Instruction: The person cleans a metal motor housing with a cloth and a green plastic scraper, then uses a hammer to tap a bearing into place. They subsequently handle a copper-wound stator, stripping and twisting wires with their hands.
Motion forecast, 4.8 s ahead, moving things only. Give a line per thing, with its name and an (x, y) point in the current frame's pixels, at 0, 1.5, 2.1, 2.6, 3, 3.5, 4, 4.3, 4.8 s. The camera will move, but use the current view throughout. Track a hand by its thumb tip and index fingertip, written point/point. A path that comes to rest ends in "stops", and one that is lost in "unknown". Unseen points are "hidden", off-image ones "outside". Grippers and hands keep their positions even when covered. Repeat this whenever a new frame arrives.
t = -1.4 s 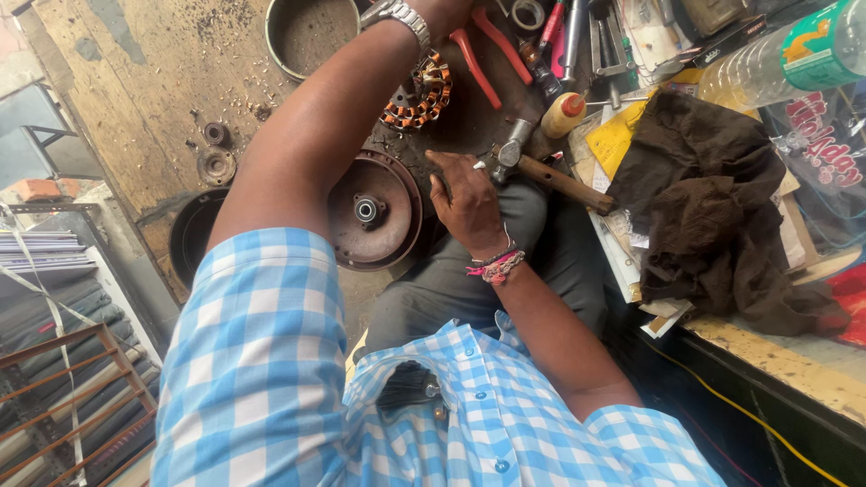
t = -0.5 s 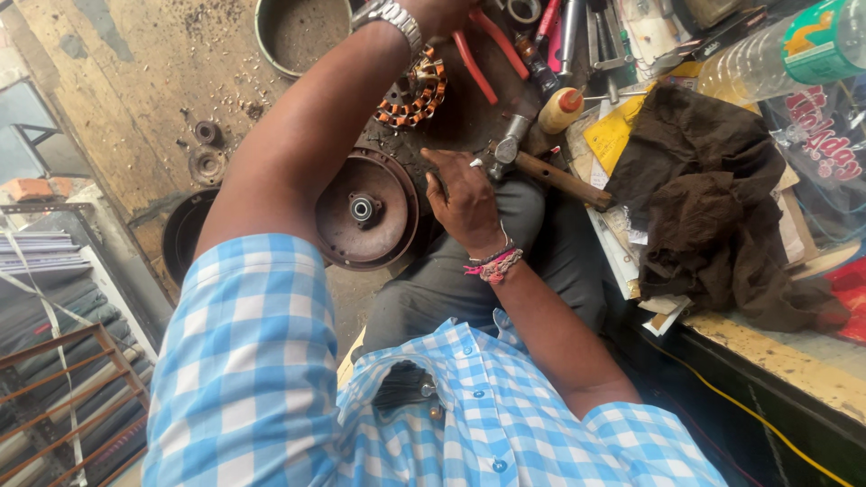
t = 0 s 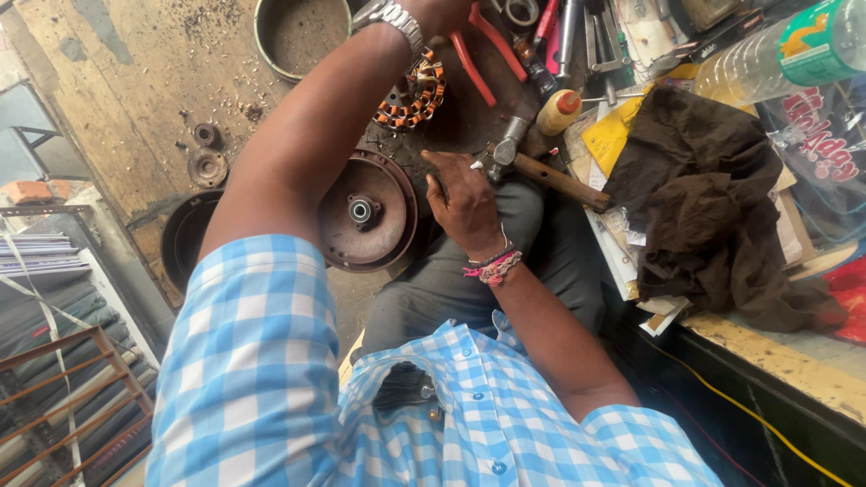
dark brown cloth: (704, 199) (685, 187) (660, 259) (678, 276) (688, 281) (702, 287) (529, 224) (513, 239) (499, 236)
green-handled scraper: hidden (458, 57) (530, 216) (584, 334) (552, 228) (508, 97) stops
left hand: (472, 5)/(470, 9) (429, 25)/(437, 17) (623, 265)/(637, 237) (602, 298)/(613, 279) (544, 189)/(547, 183) (564, 185)/(587, 181) (527, 197)/(549, 192) (514, 205)/(509, 218) (499, 237)/(524, 231)
right hand: (431, 178)/(427, 150) (682, 194)/(718, 164) (648, 249)/(684, 247) (726, 283)/(796, 280) unknown

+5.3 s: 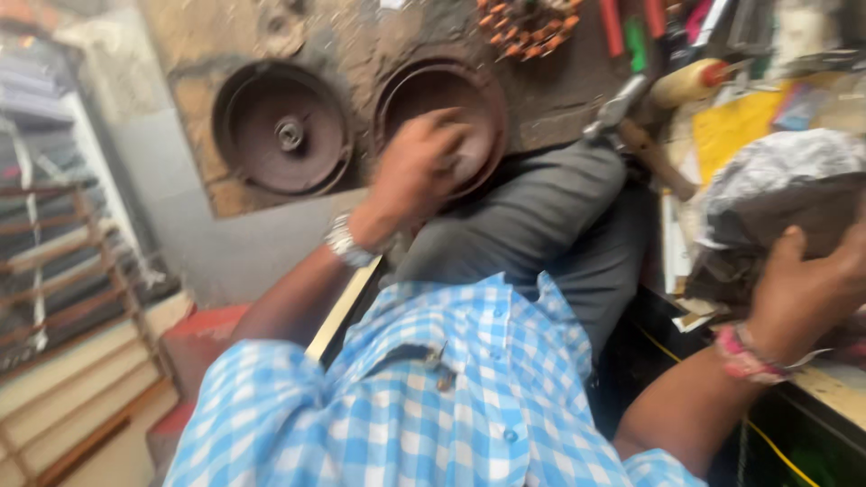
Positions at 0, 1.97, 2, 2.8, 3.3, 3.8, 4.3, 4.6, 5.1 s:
ball-peen hammer with wooden handle: (639, 138) (513, 127) (510, 127) (429, 118) (425, 121) (418, 118) (423, 117) (424, 112) (527, 113)
round metal motor housing cover with bearing: (440, 129) (424, 83) stops
right hand: (796, 241)/(843, 205) (510, 169)/(529, 137) (509, 166)/(527, 132) (449, 152)/(447, 108) (444, 155)/(440, 114) (440, 150)/(432, 106) (444, 154)/(435, 112) (442, 158)/(438, 120) (543, 153)/(545, 111)

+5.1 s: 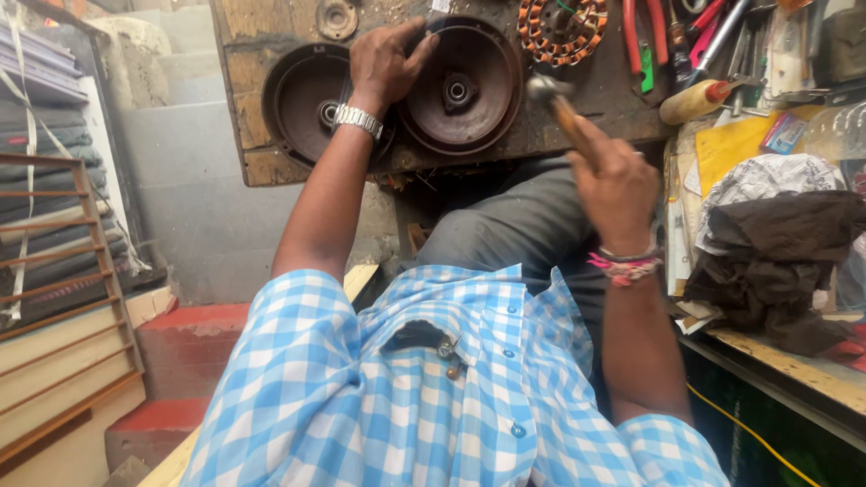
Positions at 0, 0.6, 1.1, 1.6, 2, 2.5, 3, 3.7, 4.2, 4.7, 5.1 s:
ball-peen hammer with wooden handle: (566, 116) (624, 119) (624, 119) (624, 119) (617, 112) (608, 112) (490, 128) (620, 116) (630, 123) stops
round metal motor housing cover with bearing: (456, 88) (468, 90) (472, 122) (482, 116) (484, 113) (483, 112) (480, 116) (495, 127) stops
small round metal flange disc: (336, 18) (336, 18) (336, 18) (336, 18) (336, 18) (336, 18) (336, 18) (330, 19) (475, 117) (479, 121) (477, 123)
left hand: (434, 39)/(424, 26) (435, 56)/(424, 41) (470, 191)/(482, 174) (478, 174)/(469, 116) (488, 159)/(481, 100) (458, 164)/(460, 128) (419, 124)/(415, 117) (332, 27)/(311, 9) (453, 102)/(450, 92) (471, 154)/(455, 98) (466, 149)/(450, 100)
right hand: (570, 158)/(579, 119) (537, 170)/(548, 137) (509, 170)/(497, 159) (519, 178)/(529, 148) (600, 149)/(634, 111) (596, 137)/(616, 107) (489, 148)/(496, 115) (612, 140)/(616, 111) (505, 142)/(519, 107) (506, 151)/(514, 125) (509, 152)/(518, 125)

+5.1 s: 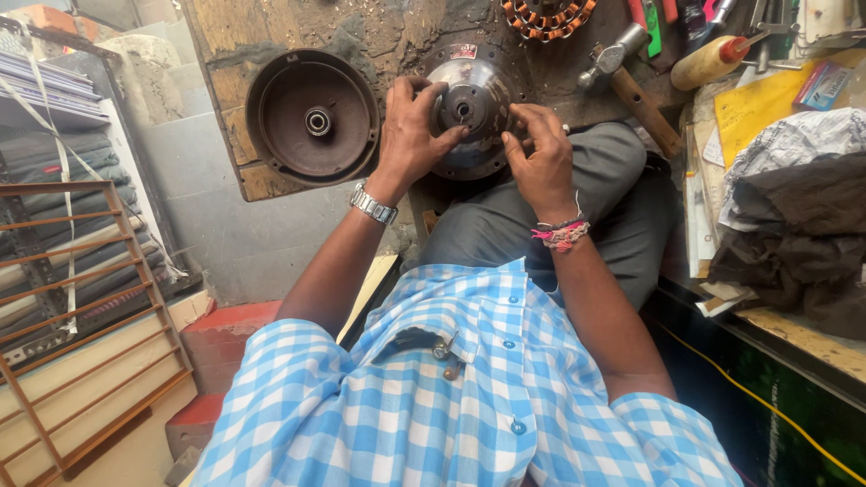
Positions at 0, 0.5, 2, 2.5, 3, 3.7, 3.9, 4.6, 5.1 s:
dark brown cloth: (798, 227) (798, 227) (464, 74) (454, 40) (451, 52) (425, 60) (431, 56) (451, 60) (460, 65)
left hand: (462, 135)/(440, 85) (441, 104)/(437, 93) (404, 93)/(403, 78) (423, 54)/(417, 10) (422, 49)/(422, 27) (388, 55)/(383, 45) (397, 55)/(390, 44) (434, 52)/(424, 44) (425, 83)/(427, 63)
right hand: (506, 134)/(513, 104) (602, 138)/(636, 114) (517, 1)/outside (457, 59)/(459, 30) (453, 66)/(448, 35) (452, 60)/(448, 32) (471, 55)/(464, 36) (479, 61)/(475, 44) (494, 59)/(492, 45)

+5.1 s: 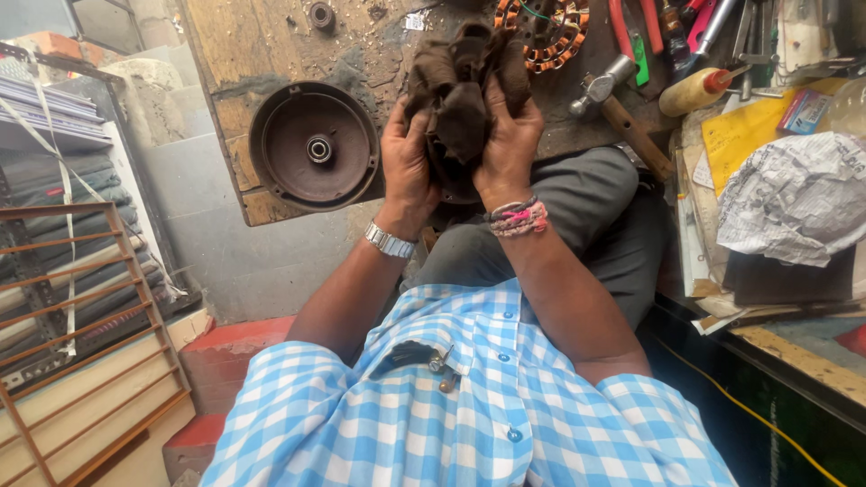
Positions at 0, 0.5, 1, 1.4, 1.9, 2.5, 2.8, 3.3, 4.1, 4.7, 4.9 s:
dark brown cloth: (460, 95) (422, 107) (419, 124) (435, 122) (446, 123) (459, 165) stops
green-handled scraper: (639, 58) (639, 58) (603, 63) (575, 66) (544, 70) (488, 129) (477, 129) (483, 141) (476, 135) (469, 142) (466, 140)
small round metal flange disc: hidden hidden hidden hidden hidden (467, 83) (443, 84) (445, 79) stops
left hand: (426, 109)/(428, 90) (410, 101)/(409, 86) (377, 96)/(378, 84) (390, 100)/(395, 89) (405, 98)/(410, 87) (423, 117)/(407, 57) (427, 102)/(449, 48) (423, 88)/(445, 48) (420, 84)/(435, 48) (430, 85)/(441, 47) (432, 83)/(442, 48)
right hand: (491, 87)/(489, 74) (455, 108)/(446, 63) (617, 60)/(622, 49) (645, 11)/(642, 13) (579, 46)/(587, 35) (496, 88)/(501, 78) (486, 89)/(485, 82) (483, 91)/(483, 81) (472, 96)/(475, 86) (459, 95)/(462, 88) (456, 92)/(460, 87)

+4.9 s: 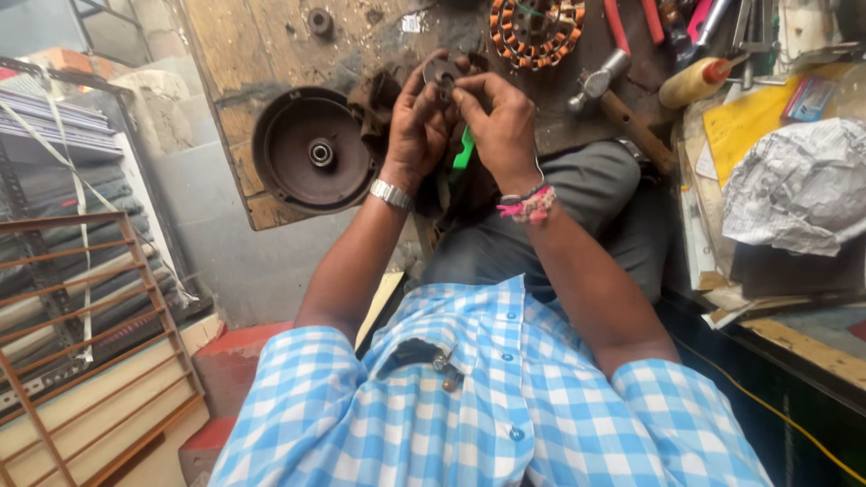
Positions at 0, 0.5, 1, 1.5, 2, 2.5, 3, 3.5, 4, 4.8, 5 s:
green-handled scraper: (465, 143) (477, 135) (483, 140) (487, 148) (487, 148) (482, 122) (488, 115) (498, 128) (490, 133) (491, 152) (492, 152)
small round metal flange disc: (442, 78) (442, 85) (452, 89) (446, 91) (449, 91) (438, 92) stops
left hand: (431, 88)/(440, 52) (408, 79)/(440, 57) (428, 95)/(442, 55) (417, 90)/(444, 59) (424, 88)/(448, 57) (408, 66)/(458, 77) (422, 59)/(457, 85) (424, 59)/(455, 86) (422, 59)/(456, 84) (417, 62)/(465, 75) (416, 65)/(464, 77)
right hand: (455, 96)/(458, 90) (469, 82)/(469, 78) (470, 82)/(476, 78) (466, 82)/(471, 76) (455, 88)/(456, 80) (468, 78)/(473, 70) (469, 69)/(468, 58) (475, 77)/(474, 68) (471, 81)/(471, 70) (476, 100)/(476, 93) (473, 103)/(475, 93)

